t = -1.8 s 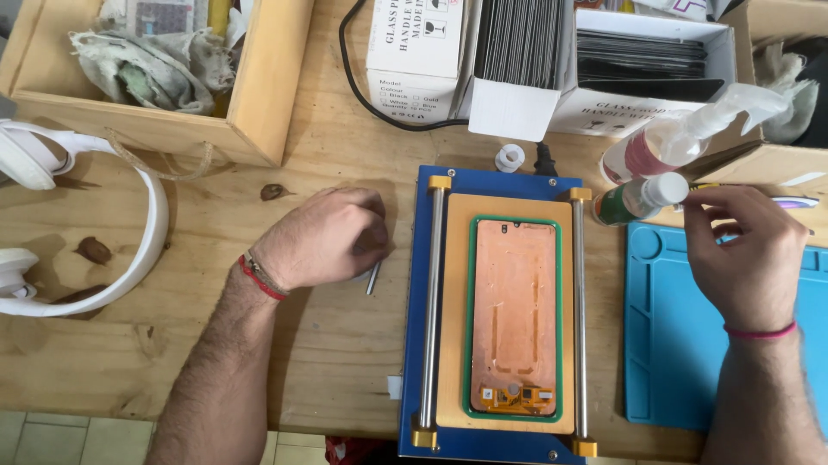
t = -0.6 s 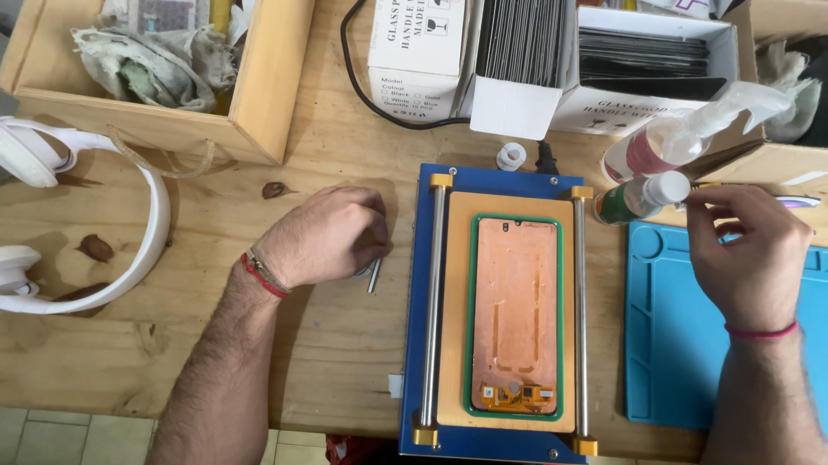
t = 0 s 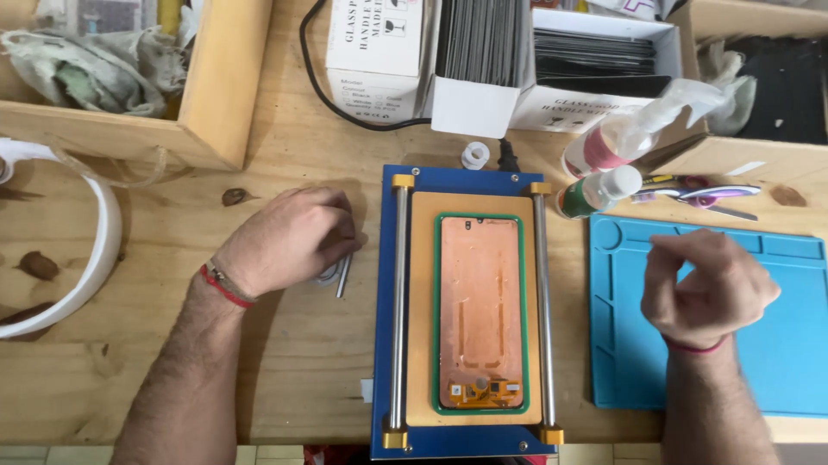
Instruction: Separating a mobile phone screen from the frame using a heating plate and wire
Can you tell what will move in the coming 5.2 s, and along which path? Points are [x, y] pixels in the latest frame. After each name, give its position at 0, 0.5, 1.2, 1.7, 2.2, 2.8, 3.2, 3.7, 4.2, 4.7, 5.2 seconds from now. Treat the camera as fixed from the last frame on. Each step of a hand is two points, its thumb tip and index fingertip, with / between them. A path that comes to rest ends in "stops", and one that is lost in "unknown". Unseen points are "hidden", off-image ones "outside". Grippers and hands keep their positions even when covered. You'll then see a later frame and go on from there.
yellow and black metal pry tool: [661, 178] [661, 178] hidden hidden [656, 188] [732, 185] [789, 189] [584, 420] [546, 411] [546, 419] [541, 418]
left hand: [358, 243]/[342, 241] [356, 233]/[333, 231] [352, 225]/[330, 225] [348, 221]/[324, 223] [344, 221]/[320, 223] [343, 220]/[321, 224] [346, 222]/[322, 223] [346, 222]/[324, 224] stops
right hand: [677, 235]/[660, 240] [708, 182]/[705, 178] [670, 177]/[646, 168] [653, 184]/[659, 184] [657, 191]/[647, 184] [668, 197]/[657, 190] outside/[763, 182] [618, 431]/[620, 410] [565, 419]/[564, 411] [552, 437]/[562, 432] [542, 438]/[565, 428]

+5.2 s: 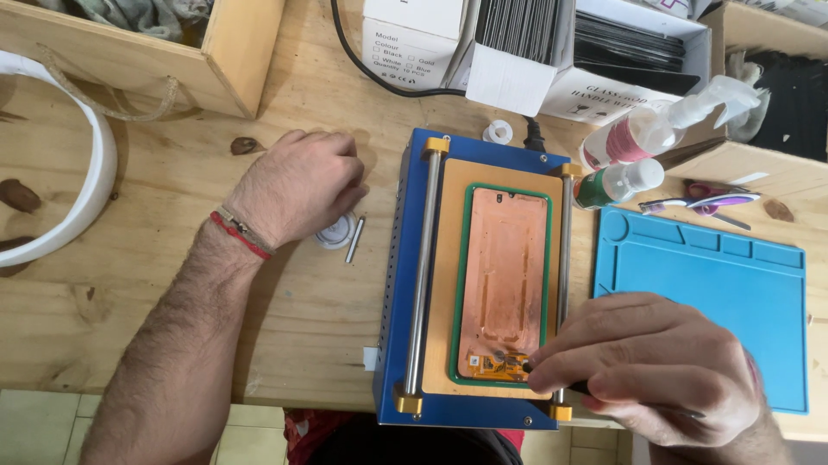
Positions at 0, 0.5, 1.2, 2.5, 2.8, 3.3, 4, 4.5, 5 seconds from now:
yellow and black metal pry tool: [580, 386] [578, 388] [576, 387] [641, 371] [581, 386] [569, 416] [551, 371] [568, 357] [584, 359]
right hand: [592, 402]/[604, 397] [593, 407]/[594, 401] [593, 405]/[592, 394] [663, 385]/[685, 357] [588, 396]/[570, 386] [570, 422]/[583, 430] [566, 378]/[571, 371] [584, 361]/[583, 347] [595, 370]/[622, 355]

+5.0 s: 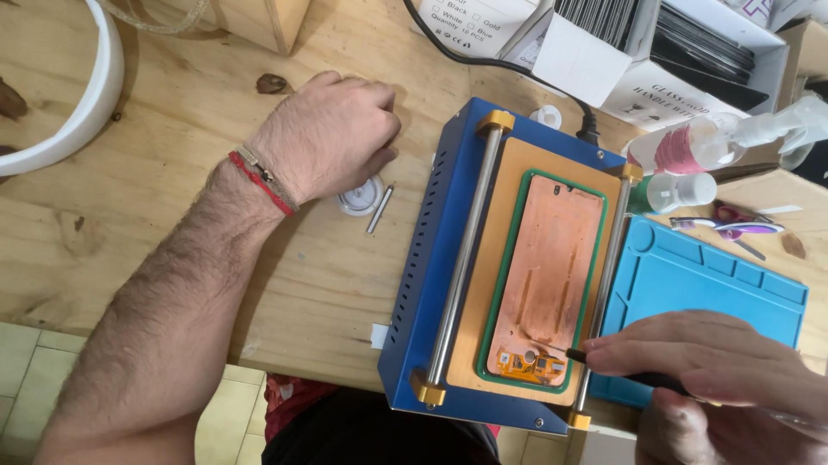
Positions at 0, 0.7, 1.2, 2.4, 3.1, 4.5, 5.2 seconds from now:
yellow and black metal pry tool: [653, 378] [647, 391] [650, 362] [647, 339] [652, 325] [677, 346] [646, 363]
right hand: [668, 393]/[700, 380] [660, 399]/[654, 383] [647, 376]/[619, 339] [643, 345]/[669, 310] [654, 338]/[711, 317] [683, 342]/[650, 345] [674, 358]/[666, 347]

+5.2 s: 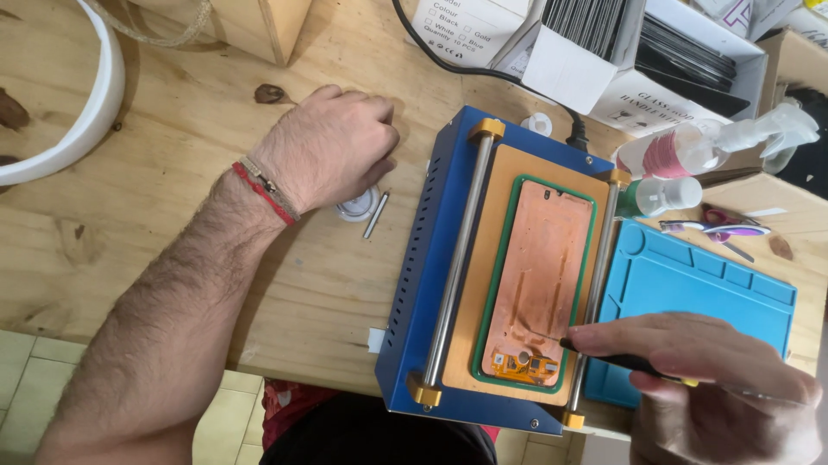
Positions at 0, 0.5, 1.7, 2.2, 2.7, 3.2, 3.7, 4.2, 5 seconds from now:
yellow and black metal pry tool: [634, 364] [627, 363] [624, 363] [622, 361] [646, 288] [659, 253] stops
small round spool of cutting wire: [357, 203] [357, 203] [357, 203] [357, 203] [357, 203] [371, 198] [370, 157] [464, 204] [449, 172]
left hand: [390, 163]/[371, 154] [390, 162]/[370, 154] [388, 159]/[368, 152] [389, 161]/[372, 151] [384, 182]/[376, 152] [352, 200]/[388, 167] [401, 186]/[391, 180] [480, 236]/[473, 178] [462, 177]/[468, 158]
right hand: [659, 358]/[653, 348] [640, 362]/[644, 359] [636, 371]/[645, 361] [631, 370]/[643, 357] unknown

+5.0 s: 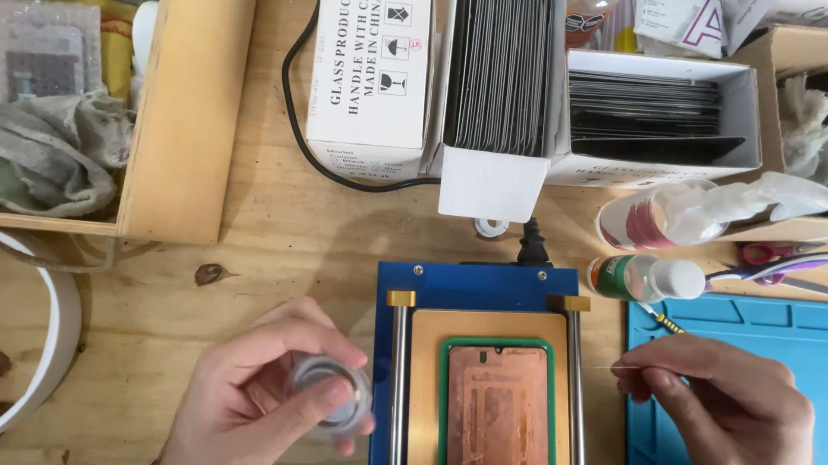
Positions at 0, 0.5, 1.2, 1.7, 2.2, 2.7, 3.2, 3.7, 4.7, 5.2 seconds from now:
small round spool of cutting wire: [330, 393] [317, 401] [302, 373] [295, 366] [293, 375] [293, 381] [293, 380] [301, 376] stops
left hand: [350, 391]/[362, 352] [366, 425]/[370, 398] [363, 364]/[358, 365] [364, 347]/[339, 378] [362, 353]/[328, 383] [361, 361]/[330, 391] [362, 358]/[329, 389] [367, 347]/[337, 379] [362, 343]/[344, 372] [354, 345]/[342, 372]
right hand: [650, 369]/[626, 365] [689, 371]/[668, 360] [724, 383]/[700, 411] unknown

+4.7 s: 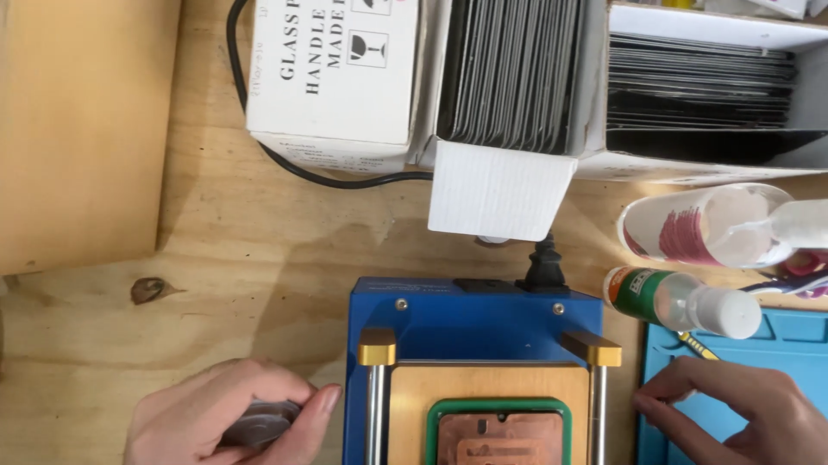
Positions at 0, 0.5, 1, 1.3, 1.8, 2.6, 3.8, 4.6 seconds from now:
small round spool of cutting wire: [260, 425] [260, 427] [268, 431] [278, 438] [282, 455] [283, 451] [285, 450] [233, 430]
left hand: [336, 375]/[312, 415] [327, 378]/[311, 413] [331, 397]/[304, 427] [342, 403]/[310, 435] [346, 422]/[310, 453] [351, 424]/[314, 453] [353, 422]/[313, 452] [300, 408]/[265, 443]
right hand: [640, 400]/[650, 412] [624, 399]/[625, 411] [630, 388]/[636, 398] [634, 387]/[644, 403] [640, 387]/[646, 396] [647, 384]/[647, 388] [631, 395]/[644, 407] [613, 384]/[604, 393]

